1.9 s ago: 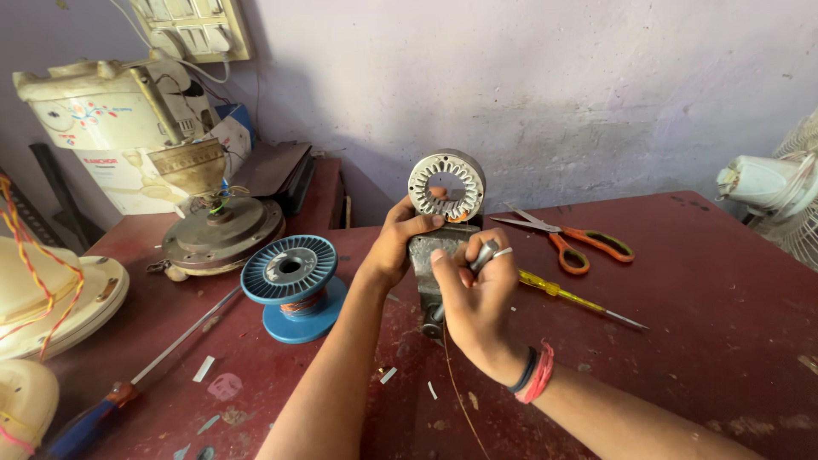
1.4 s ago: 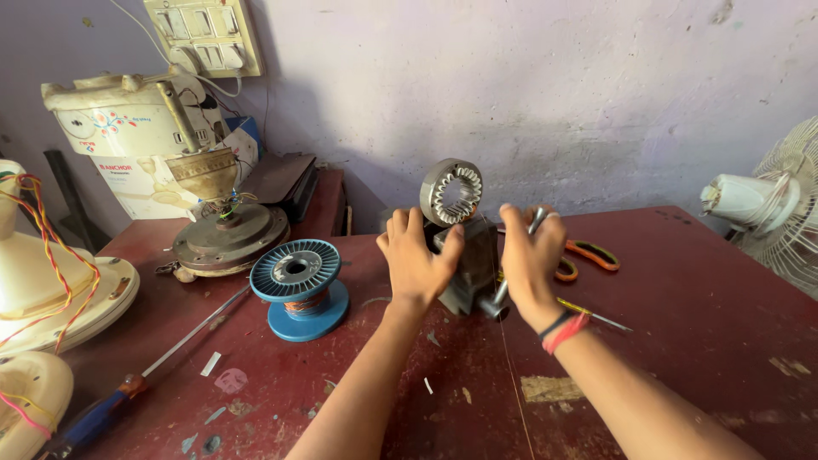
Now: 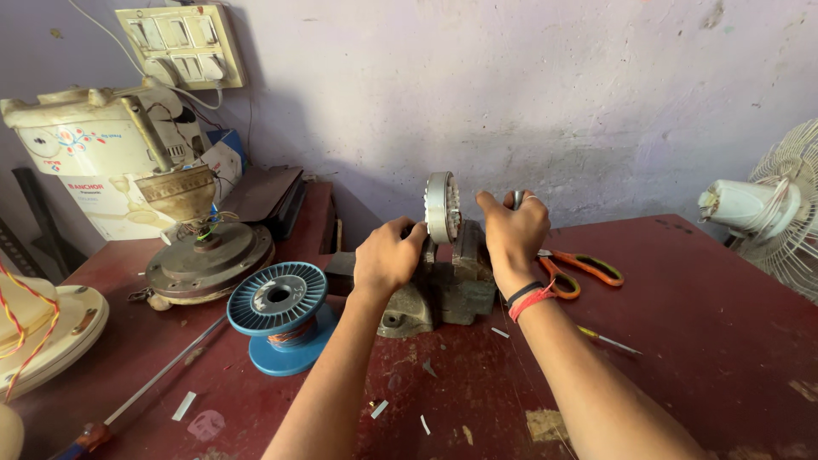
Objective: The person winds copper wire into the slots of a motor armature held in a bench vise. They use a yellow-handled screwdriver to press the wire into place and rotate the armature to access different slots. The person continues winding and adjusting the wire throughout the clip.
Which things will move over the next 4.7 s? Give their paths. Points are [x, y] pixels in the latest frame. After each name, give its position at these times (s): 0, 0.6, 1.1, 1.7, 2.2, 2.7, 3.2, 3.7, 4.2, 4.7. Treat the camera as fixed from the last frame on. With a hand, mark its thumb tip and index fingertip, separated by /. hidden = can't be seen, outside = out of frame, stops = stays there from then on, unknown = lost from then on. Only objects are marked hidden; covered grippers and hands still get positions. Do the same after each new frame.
dark metal bench vise: [444, 284] [443, 286] [446, 284] [433, 276] [436, 273] [441, 261] [439, 275] stops
thin copper wire strand: [537, 418] [537, 418] [537, 418] [537, 418] [537, 418] [537, 418] [537, 418] [537, 418] [471, 292] [464, 282]
left hand: [420, 224]/[416, 230] [417, 223]/[414, 228] [422, 226]/[417, 229] [415, 209]/[402, 212] [412, 218]/[409, 218] [392, 212]/[410, 209] [420, 248]/[427, 203] [398, 303]/[374, 281] [388, 317]/[388, 318] [386, 367]/[390, 353]
right hand: [483, 195]/[505, 215] [493, 195]/[510, 222] [508, 203]/[517, 215] [496, 197]/[506, 214] [492, 225]/[504, 246] [423, 307]/[447, 329] [357, 376]/[356, 361] [370, 382]/[358, 373] [402, 337]/[396, 333] [486, 267]/[483, 269]

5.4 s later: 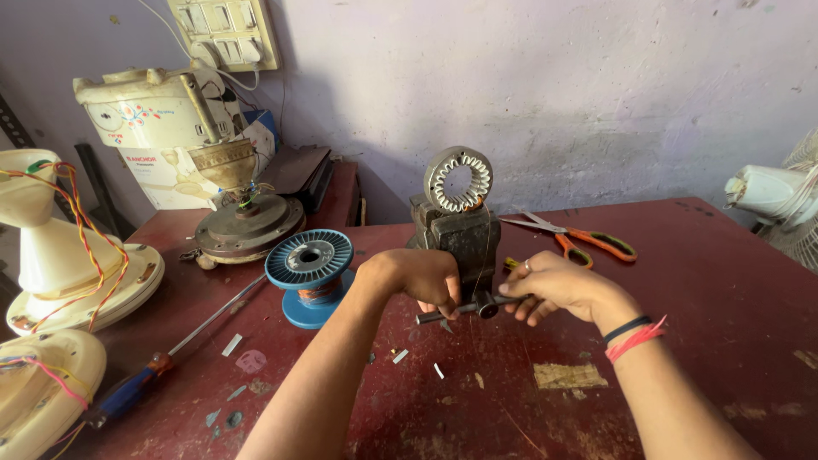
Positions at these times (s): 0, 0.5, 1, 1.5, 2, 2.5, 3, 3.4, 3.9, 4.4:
left hand: [449, 319]/[453, 317] [428, 256]/[400, 248] [451, 184]/[440, 162] [448, 184]/[441, 164] [442, 167]/[446, 164] [462, 159]/[463, 162] [471, 158]/[468, 159] [451, 155]/[462, 153] [464, 149]/[472, 149] [457, 146]/[469, 144]
right hand: [504, 289]/[507, 301] [555, 271]/[556, 272] [554, 254]/[558, 248] [452, 262]/[452, 236] [446, 273]/[442, 257] [446, 268]/[447, 251] [452, 265]/[452, 252] [456, 260]/[460, 247] [454, 262]/[457, 243] [452, 264]/[457, 236]

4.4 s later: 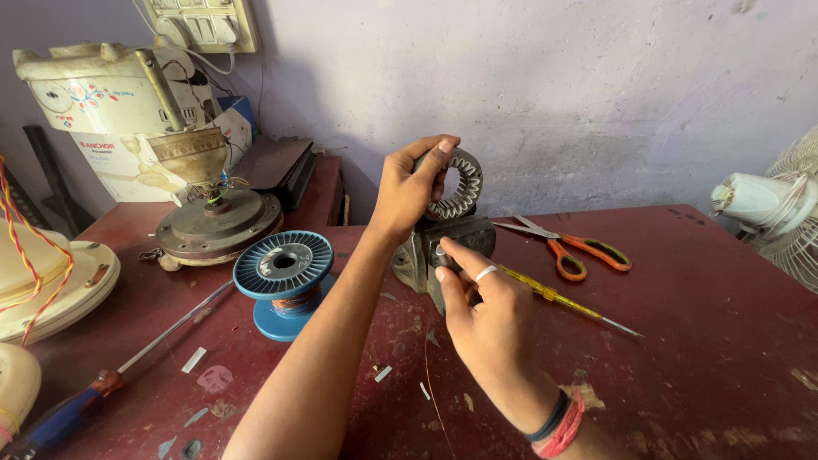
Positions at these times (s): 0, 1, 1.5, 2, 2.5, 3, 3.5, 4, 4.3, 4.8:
left hand: [448, 144]/[460, 142] [435, 145]/[459, 143] [438, 148]/[462, 143] [441, 150]/[464, 142] [436, 152]/[460, 141] stops
right hand: [440, 270]/[446, 240] [389, 364]/[394, 362] [436, 301]/[443, 307] [511, 280]/[528, 301] [562, 257]/[568, 266] [547, 267]/[551, 269] [414, 304]/[419, 282] [383, 375]/[398, 380] [389, 387]/[400, 389] [456, 332]/[449, 321]

